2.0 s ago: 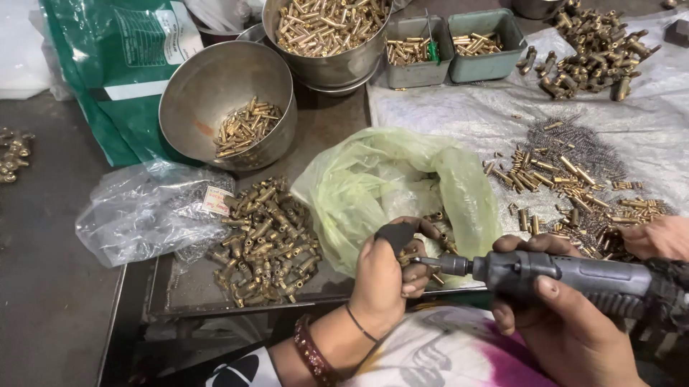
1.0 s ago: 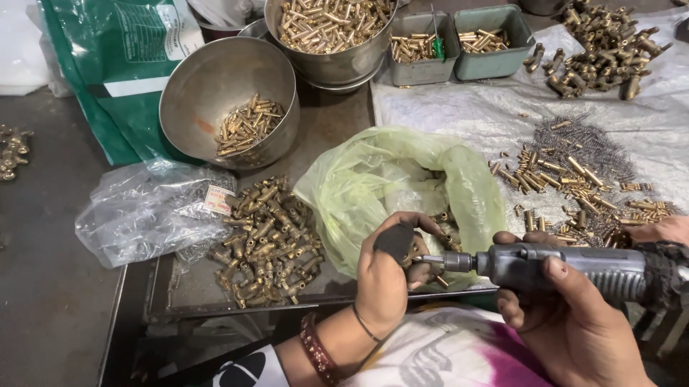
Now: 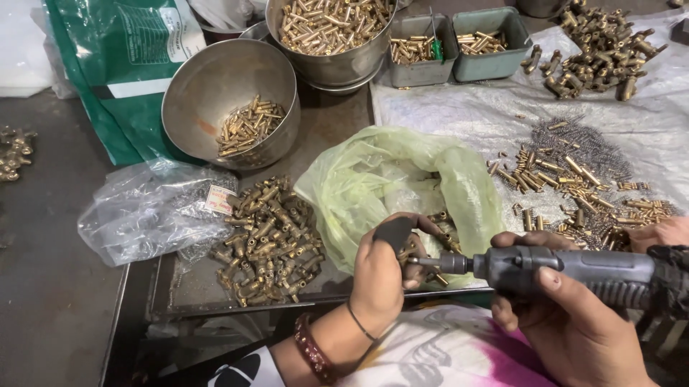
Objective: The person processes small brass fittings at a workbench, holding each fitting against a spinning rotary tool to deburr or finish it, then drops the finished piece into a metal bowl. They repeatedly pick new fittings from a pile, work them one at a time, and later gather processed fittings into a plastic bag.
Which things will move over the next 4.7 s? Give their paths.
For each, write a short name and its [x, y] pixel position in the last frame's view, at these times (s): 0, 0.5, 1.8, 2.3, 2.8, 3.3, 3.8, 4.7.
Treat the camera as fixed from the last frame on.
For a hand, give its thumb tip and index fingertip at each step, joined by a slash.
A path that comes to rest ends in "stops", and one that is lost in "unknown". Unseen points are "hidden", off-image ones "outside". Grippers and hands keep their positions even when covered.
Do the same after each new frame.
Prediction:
grey rotary power tool: [576, 277] [591, 299] [573, 347] [509, 326] [509, 326] [509, 326] [504, 317] [547, 325]
handful of brass fittings: [409, 258] [410, 255] [408, 261] [406, 252] [411, 262] [426, 258] hidden hidden
left hand: [401, 217]/[430, 231] [405, 219]/[438, 237] [407, 231]/[428, 256] [398, 208]/[437, 233] [403, 210]/[408, 261] [406, 212]/[427, 239] [440, 248]/[456, 238] [461, 299]/[464, 266]
right hand: [548, 276]/[527, 239] [546, 318]/[544, 258] [541, 364]/[551, 324] [512, 280]/[469, 248] [419, 263]/[412, 252] [421, 247]/[428, 249] [506, 275]/[509, 265] [585, 279]/[569, 255]

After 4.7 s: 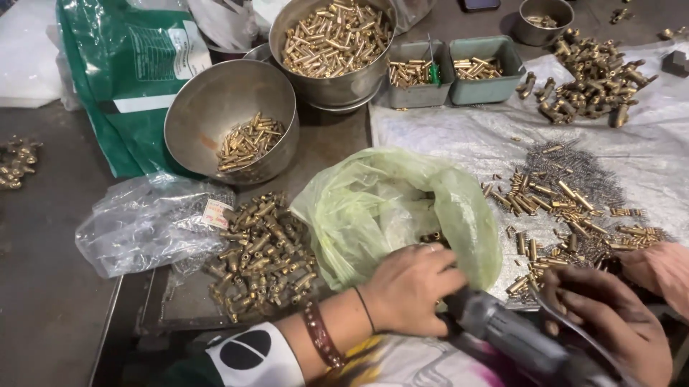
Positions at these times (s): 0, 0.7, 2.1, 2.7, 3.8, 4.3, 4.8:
grey rotary power tool: [533, 349] [611, 368] [538, 373] [538, 371] [578, 326] [571, 331] [585, 339]
left hand: [449, 320]/[453, 287] [504, 365]/[504, 313] [413, 242]/[437, 264] [400, 236]/[430, 247] [239, 137]/[230, 143] [307, 165]/[323, 170] [440, 246]/[450, 224]
right hand: [573, 303]/[557, 278] [609, 372]/[594, 294] [570, 373]/[530, 343] [554, 377]/[524, 343] [534, 317]/[557, 286] [529, 320]/[542, 283] [529, 322]/[546, 288]

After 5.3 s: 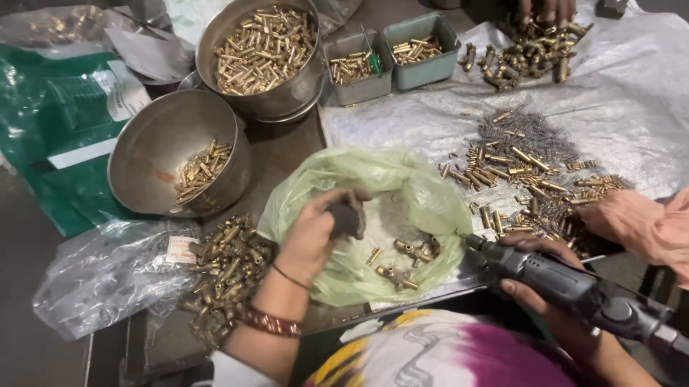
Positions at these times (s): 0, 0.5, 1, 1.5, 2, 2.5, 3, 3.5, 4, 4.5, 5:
grey rotary power tool: [565, 288] [570, 333] [548, 340] [552, 327] [550, 332] [541, 350] [532, 358] [525, 336] [516, 285] [542, 277] [548, 269]
light green plastic bag: [368, 224] [368, 224] [368, 224] [368, 224] [368, 224] [368, 224] [368, 224] [342, 232] [331, 234] stops
handful of brass fittings: [350, 215] [376, 251] [376, 259] [384, 269] [384, 272] [388, 279] [387, 281] [364, 277] [357, 272] [357, 263] [229, 239]
left hand: [356, 225]/[371, 204] [372, 215]/[391, 227] [367, 220]/[397, 216] [370, 227]/[417, 221] [376, 229]/[419, 253] [392, 247]/[422, 260] [388, 249]/[422, 264] [365, 236]/[393, 255] [355, 239]/[384, 249] [348, 243]/[361, 234] [215, 207]/[224, 205]
right hand: [505, 287]/[520, 251] [531, 365]/[554, 294] [492, 357]/[509, 299] [495, 343]/[504, 289] [498, 357]/[508, 298] [533, 359]/[509, 322] [539, 365]/[504, 338] [469, 348]/[475, 307] [448, 285]/[464, 244] [487, 270]/[507, 237] [498, 267]/[517, 234]

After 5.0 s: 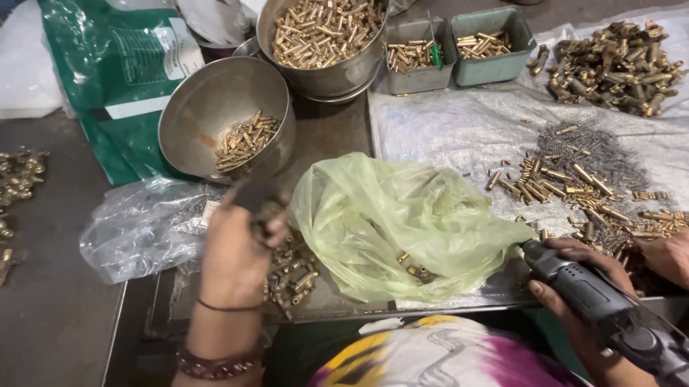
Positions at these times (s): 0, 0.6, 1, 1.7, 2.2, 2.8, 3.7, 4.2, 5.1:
grey rotary power tool: [594, 299] [586, 305] [591, 304] [594, 305] [594, 307] [598, 308] [626, 345] [565, 333] [558, 305]
light green plastic bag: [404, 228] [404, 228] [404, 228] [406, 230] [401, 232] [385, 237] stops
handful of brass fittings: hidden hidden hidden hidden hidden [391, 238] [415, 265] [404, 259] [394, 264]
left hand: [258, 186]/[266, 186] [217, 129]/[212, 132] [327, 262]/[333, 261] [405, 274]/[416, 264] [407, 282]/[417, 274] [393, 267]/[397, 230] [416, 242]/[423, 237] [401, 232]/[420, 236] [395, 232]/[417, 230]
right hand: [536, 288]/[564, 257] [529, 294]/[556, 262] [531, 290]/[559, 258] [530, 293]/[558, 259] [526, 293]/[558, 258] [532, 294]/[561, 258] [584, 370]/[577, 302] [503, 343]/[504, 287] [498, 306]/[509, 261]

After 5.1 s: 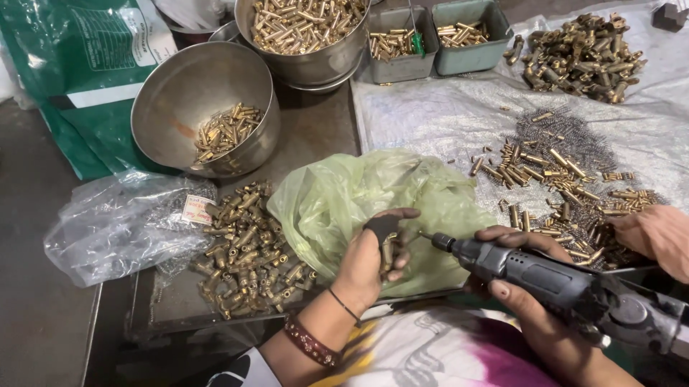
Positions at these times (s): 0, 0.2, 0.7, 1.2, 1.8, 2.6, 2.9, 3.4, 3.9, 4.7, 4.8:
grey rotary power tool: [554, 285] [546, 294] [537, 302] [536, 280] [538, 292] [562, 273] [558, 280] [551, 281] [553, 291] [564, 277] [566, 279]
light green plastic bag: [377, 220] [377, 220] [377, 220] [377, 220] [377, 220] [377, 220] [377, 220] [377, 220] [377, 220] [377, 220] [392, 225]
handful of brass fittings: [390, 249] [384, 246] [390, 247] [385, 245] [388, 248] [359, 238] [234, 150] hidden hidden hidden hidden
left hand: [390, 217]/[412, 214] [380, 210]/[407, 235] [389, 221]/[408, 239] [378, 214]/[401, 224] [384, 218]/[410, 229] [344, 203]/[371, 210] [213, 115]/[228, 112] [207, 91]/[213, 113] [215, 139]/[205, 145] [382, 291]/[388, 274] [359, 282]/[352, 277]
right hand: [496, 287]/[506, 243] [491, 308]/[493, 259] [481, 322]/[480, 266] [498, 297]/[487, 244] [485, 310]/[482, 258] [505, 276]/[502, 245] [509, 283]/[507, 254] [508, 288]/[509, 256] [503, 296]/[505, 264] [518, 283]/[519, 253] [516, 284]/[519, 252]

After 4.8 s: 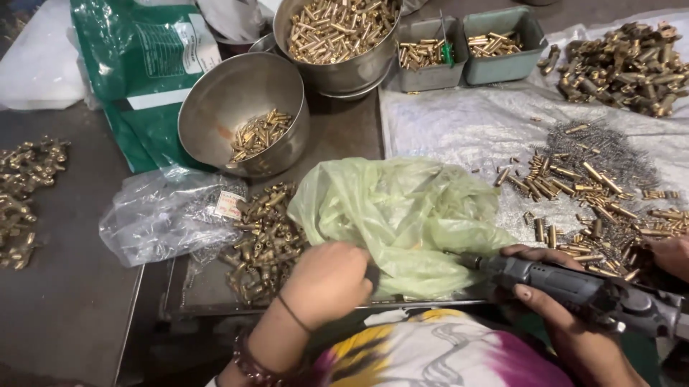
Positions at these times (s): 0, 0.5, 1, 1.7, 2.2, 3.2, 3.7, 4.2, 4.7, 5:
grey rotary power tool: [571, 288] [612, 318] [623, 290] [624, 293] [627, 297] [623, 310] [568, 272] [520, 316] [507, 335] [540, 309]
light green plastic bag: [396, 228] [399, 223] [439, 201] [416, 223] [409, 229] [409, 229] [373, 231] stops
handful of brass fittings: hidden hidden [451, 241] [444, 246] [437, 250] [418, 243] [411, 233] [378, 236] [395, 223] [396, 245]
left hand: [361, 282]/[355, 277] [412, 232]/[453, 185] [488, 197]/[544, 176] [451, 256]/[459, 250] [441, 278]/[465, 261] [413, 226]/[426, 219] [415, 235]/[427, 223] [376, 209]/[398, 197] [381, 187]/[407, 171] [397, 209]/[421, 237]
right hand: [519, 292]/[524, 260] [602, 352]/[578, 282] [552, 276]/[577, 243] [553, 276]/[577, 244] [559, 279]/[581, 250] [606, 340]/[612, 270] [520, 289]/[533, 233] [466, 320]/[468, 277] [456, 346]/[455, 297] [495, 319]/[501, 267]

